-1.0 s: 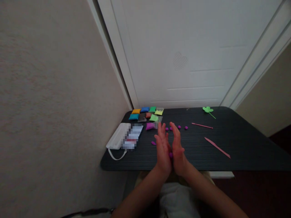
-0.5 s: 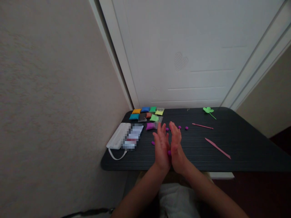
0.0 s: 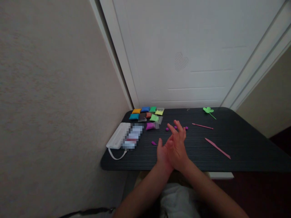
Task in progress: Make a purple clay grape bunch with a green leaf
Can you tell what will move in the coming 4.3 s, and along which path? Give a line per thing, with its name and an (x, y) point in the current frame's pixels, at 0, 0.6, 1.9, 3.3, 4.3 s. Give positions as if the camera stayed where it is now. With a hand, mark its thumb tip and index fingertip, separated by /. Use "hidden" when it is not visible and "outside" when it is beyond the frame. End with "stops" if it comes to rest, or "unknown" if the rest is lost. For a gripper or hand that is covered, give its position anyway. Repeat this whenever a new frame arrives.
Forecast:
purple clay ball: (170, 152) (170, 151) (192, 129) stops
purple clay piece: (154, 143) (154, 143) (154, 143) hidden (165, 147)
left hand: (164, 136)/(175, 131) (162, 135)/(174, 134) (161, 138)/(173, 139) (156, 145)/(160, 139) (163, 142)/(166, 139)
right hand: (171, 141)/(169, 125) (175, 156)/(173, 149) (193, 130)/(190, 125) (190, 145)/(187, 140) (174, 153)/(171, 146)

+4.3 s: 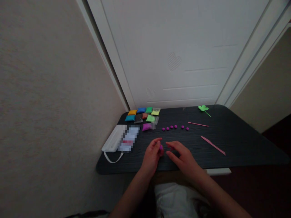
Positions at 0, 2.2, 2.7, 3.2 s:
purple clay piece: (161, 148) hidden hidden (171, 154)
left hand: (159, 142)/(162, 139) (162, 134)/(171, 124) (157, 132)/(166, 119) (148, 136)/(159, 116)
right hand: (170, 153)/(166, 146) (169, 151)/(164, 127) (177, 145)/(174, 121) (189, 157)/(177, 126)

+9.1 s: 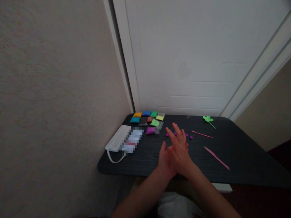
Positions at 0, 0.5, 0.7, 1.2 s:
purple clay piece: hidden (169, 153) (170, 154) (180, 156)
right hand: (168, 147)/(167, 129) (179, 159)/(176, 153) (173, 161)/(172, 154) (182, 162)/(180, 154)

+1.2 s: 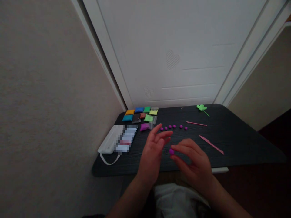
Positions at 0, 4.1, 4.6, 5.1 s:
purple clay piece: (171, 151) (168, 164) (166, 163) (169, 160)

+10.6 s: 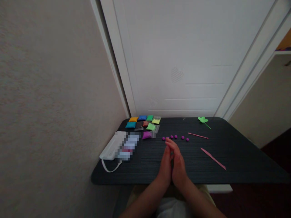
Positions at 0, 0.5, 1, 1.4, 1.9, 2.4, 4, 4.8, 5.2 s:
purple clay piece: hidden (173, 173) (172, 175) (172, 179) (176, 180) (175, 184) hidden (166, 163) (178, 152)
left hand: (170, 148)/(175, 147) (168, 149)/(173, 144) (163, 146)/(172, 140) (157, 143)/(166, 134) (163, 148)/(169, 136) unknown
right hand: (177, 154)/(167, 144) (186, 161)/(171, 143) (184, 168)/(171, 143) (191, 185)/(173, 149) (206, 181)/(182, 145) (206, 183)/(179, 146) (167, 148)/(162, 136) (168, 167)/(166, 162) (181, 152)/(179, 151)

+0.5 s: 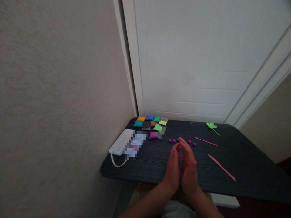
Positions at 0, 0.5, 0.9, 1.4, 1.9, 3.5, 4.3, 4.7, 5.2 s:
purple clay piece: (181, 174) (181, 176) (182, 179) (186, 181) (186, 184) hidden (173, 165) (187, 155) (189, 132)
left hand: (176, 150)/(182, 146) (173, 147)/(181, 142) (168, 143)/(176, 135) (173, 149)/(179, 138) unknown
right hand: (196, 164)/(181, 145) (195, 170)/(181, 145) (202, 187)/(184, 150) (219, 185)/(194, 148) (218, 187)/(191, 148) (177, 149)/(173, 136) (175, 169)/(173, 164) (189, 156)/(187, 154) (189, 133)/(188, 133)

